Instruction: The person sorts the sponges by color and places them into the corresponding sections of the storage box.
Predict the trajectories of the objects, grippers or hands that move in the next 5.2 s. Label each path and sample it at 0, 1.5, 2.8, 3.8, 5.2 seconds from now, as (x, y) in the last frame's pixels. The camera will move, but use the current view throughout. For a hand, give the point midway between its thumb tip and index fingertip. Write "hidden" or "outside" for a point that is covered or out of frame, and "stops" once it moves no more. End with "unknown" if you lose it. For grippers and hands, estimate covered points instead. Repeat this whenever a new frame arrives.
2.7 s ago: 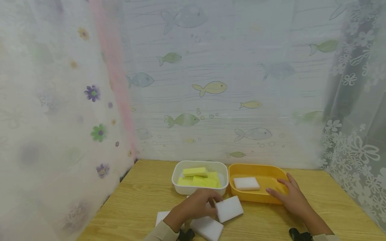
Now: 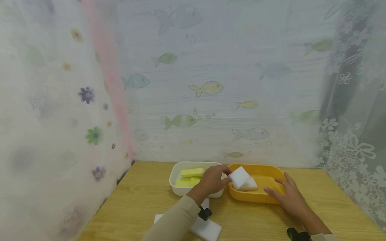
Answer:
left hand: (230, 177) (238, 180) (236, 182) (236, 185) (202, 185)

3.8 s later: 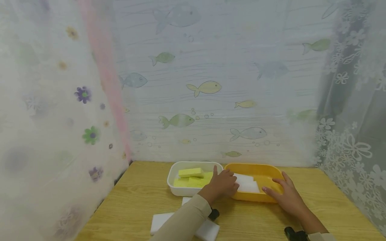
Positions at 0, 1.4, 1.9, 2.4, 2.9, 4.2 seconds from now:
white sponge: (186, 201) (186, 201) (186, 201) (186, 201) (186, 201) (194, 212)
left hand: (234, 184) (200, 185) (192, 189) (189, 197) (187, 202) (187, 207)

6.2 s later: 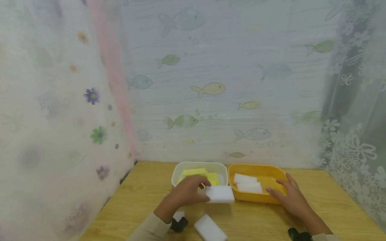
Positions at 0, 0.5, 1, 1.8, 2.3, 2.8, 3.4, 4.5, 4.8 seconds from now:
white sponge: (220, 194) (229, 187) (237, 179) (251, 177) (256, 176) (265, 176) (270, 178) (268, 183) (268, 183)
left hand: (208, 193) (218, 188) (226, 183) (241, 181) (248, 180) (258, 181) (265, 182) (247, 178) (241, 182)

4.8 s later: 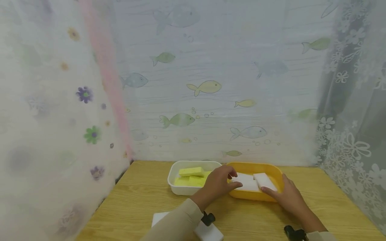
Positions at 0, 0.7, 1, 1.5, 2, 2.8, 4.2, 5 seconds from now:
white sponge: (209, 232) (209, 232) (209, 232) (209, 232) (205, 230) (209, 225) (208, 212) (208, 212)
white sponge: (160, 218) (160, 218) (160, 218) (160, 218) (160, 218) (160, 218) (160, 218) (175, 220)
left hand: (238, 181) (218, 191) (208, 199) (202, 214) (196, 219) (198, 217) (182, 212) (191, 210)

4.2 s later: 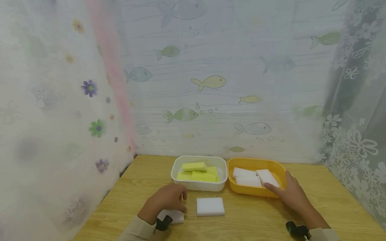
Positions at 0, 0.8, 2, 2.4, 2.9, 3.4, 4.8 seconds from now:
white sponge: (173, 216) (180, 213) (186, 212) (195, 207) stops
left hand: (185, 206) (194, 205) (196, 210) (196, 213) (198, 212) (201, 209) (201, 208)

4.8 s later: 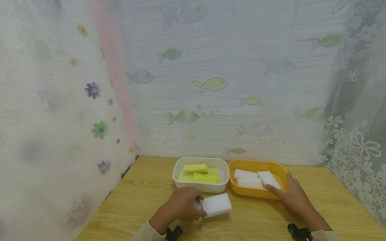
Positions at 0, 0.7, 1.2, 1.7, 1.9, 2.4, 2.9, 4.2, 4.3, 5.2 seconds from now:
white sponge: (217, 205) (219, 204) (220, 204) (221, 204) (223, 200) (229, 189) (249, 232) (245, 224) (245, 223) (247, 200)
left hand: (203, 209) (204, 210) (206, 210) (207, 208) (208, 204) (214, 191) (229, 202) (232, 226) (232, 225) (233, 203)

